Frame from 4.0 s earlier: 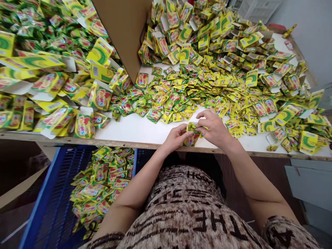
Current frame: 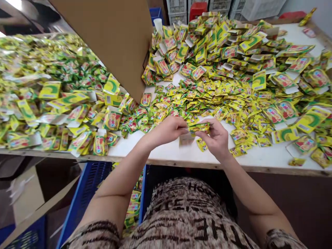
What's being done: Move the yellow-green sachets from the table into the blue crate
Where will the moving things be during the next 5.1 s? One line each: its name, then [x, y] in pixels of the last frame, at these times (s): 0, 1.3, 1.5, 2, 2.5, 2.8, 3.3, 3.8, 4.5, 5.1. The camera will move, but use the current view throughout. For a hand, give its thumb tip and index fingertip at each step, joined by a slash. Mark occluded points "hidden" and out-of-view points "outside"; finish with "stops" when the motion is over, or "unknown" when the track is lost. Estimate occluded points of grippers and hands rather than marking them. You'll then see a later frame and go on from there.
small yellow-green carton: [186, 137] [188, 154] [189, 155] [188, 154] [189, 156] [180, 156] [110, 214] [109, 203] stops
small yellow-green carton: [199, 72] [199, 72] [199, 72] [199, 72] [199, 72] [199, 72] [199, 72] [199, 72] [199, 69] [192, 131]
bunch of yellow-green sachets: hidden hidden hidden hidden hidden [216, 132] [188, 127] [144, 127] [205, 117] [203, 124]
left hand: [190, 132]/[183, 137] [195, 156]/[195, 149] [188, 149]/[194, 147] [187, 146]/[187, 140] [190, 155]/[190, 151] [177, 156]/[179, 147] [122, 204]/[116, 209] [95, 191]/[104, 189] [200, 78]/[197, 65] [192, 139]/[190, 126]
right hand: [196, 131]/[200, 123] [193, 150]/[193, 153] [197, 149]/[196, 147] [191, 146]/[189, 142] [194, 154]/[190, 150] [216, 134]/[215, 132] [183, 133]/[184, 129] [151, 130]/[148, 133] [203, 118]/[203, 115] [199, 125]/[202, 128]

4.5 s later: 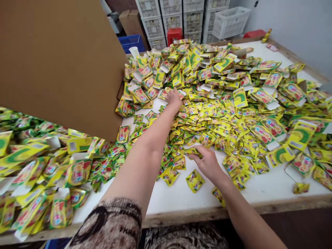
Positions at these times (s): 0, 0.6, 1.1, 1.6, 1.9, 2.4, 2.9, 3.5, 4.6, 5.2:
small yellow-green carton: [179, 94] [179, 170] [181, 200] [180, 203] [180, 205] [178, 211] [179, 213] [180, 218] hidden hidden
bunch of yellow-green sachets: [191, 151] [189, 166] [181, 189] hidden hidden hidden hidden hidden hidden hidden
bunch of yellow-green sachets: hidden hidden hidden hidden hidden hidden hidden hidden [190, 196] [189, 189]
left hand: [182, 102]/[176, 89] [181, 180]/[176, 165] [188, 212]/[183, 195] [185, 212]/[185, 195] [185, 215]/[186, 197] [177, 204]/[178, 196] [179, 201]/[180, 195] [182, 219]/[185, 211] outside [158, 177]/[157, 177]
right hand: [189, 153]/[189, 149] [184, 169]/[188, 170] [187, 191]/[180, 188] [180, 217]/[176, 208] [180, 216]/[176, 212] [180, 202]/[177, 192] [181, 203]/[184, 194] [187, 215]/[184, 214] [191, 200]/[190, 182] [188, 192]/[185, 182]

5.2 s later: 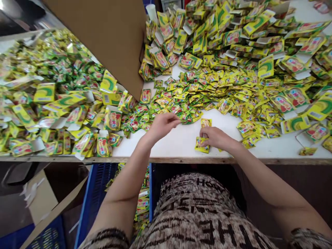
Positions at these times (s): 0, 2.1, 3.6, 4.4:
small yellow-green carton: [187, 62] hidden [196, 150] [197, 150]
bunch of yellow-green sachets: [202, 143] [197, 152] [197, 140] hidden
right hand: [201, 145]/[199, 138] [201, 156]/[198, 154] [200, 139]/[199, 142] [199, 155]/[196, 150]

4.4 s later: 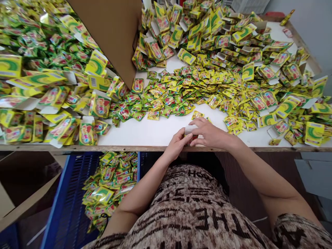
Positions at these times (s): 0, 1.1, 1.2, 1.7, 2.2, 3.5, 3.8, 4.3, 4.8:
bunch of yellow-green sachets: hidden hidden hidden hidden hidden [188, 130] [188, 129] [195, 127] [191, 125]
right hand: [191, 142]/[189, 138] [194, 130]/[194, 127] [194, 130]/[193, 128] [192, 130]/[194, 128] [196, 135]/[196, 134] [187, 132]/[186, 126] [186, 138]/[188, 134] [200, 130]/[199, 130] [193, 126]/[193, 124]

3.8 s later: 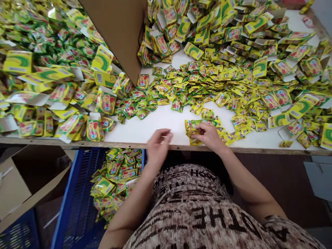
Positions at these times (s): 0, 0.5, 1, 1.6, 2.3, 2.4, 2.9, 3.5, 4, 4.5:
small yellow-green carton: [143, 81] [143, 81] [143, 81] [143, 81] [148, 77] [149, 78] [193, 114] [192, 126] [184, 132] [185, 134]
bunch of yellow-green sachets: [194, 127] [201, 126] [196, 124] [203, 112] [204, 110] [203, 110] [212, 97] [199, 115] hidden hidden
left hand: [171, 136]/[168, 133] [199, 131]/[198, 132] [193, 125]/[196, 122] [199, 115]/[200, 113] [156, 80]/[153, 77] [154, 82]/[147, 76] [193, 120]/[191, 105] [197, 130]/[190, 121] [192, 138]/[190, 130] [183, 133]/[183, 125]
right hand: [191, 137]/[193, 133] [206, 129]/[205, 129] [199, 124]/[199, 122] [200, 114]/[201, 116] [204, 109]/[202, 111] [203, 110]/[202, 112] [209, 100]/[208, 97] [201, 119]/[197, 119] [187, 129]/[188, 132] [186, 131]/[182, 127]

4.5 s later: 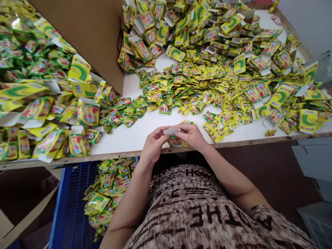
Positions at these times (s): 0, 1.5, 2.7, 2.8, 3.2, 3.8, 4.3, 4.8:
small yellow-green carton: [174, 137] [174, 139] [169, 133] [158, 132] [109, 198] hidden hidden hidden
bunch of yellow-green sachets: [193, 139] [193, 139] [193, 139] [192, 139] [188, 139] [186, 138] [181, 137] [193, 123]
left hand: [172, 136]/[172, 128] [172, 135]/[170, 131] [166, 135]/[161, 125] [156, 135]/[152, 125] [110, 192]/[108, 197] [120, 122]/[118, 116] [182, 55]/[179, 50] [173, 59]/[169, 54]
right hand: [174, 133]/[171, 130] [177, 131]/[177, 133] [199, 133]/[199, 129] [198, 138]/[199, 132] [189, 136]/[196, 133] [186, 141]/[188, 137] [187, 141]/[177, 135] [191, 127]/[190, 122]

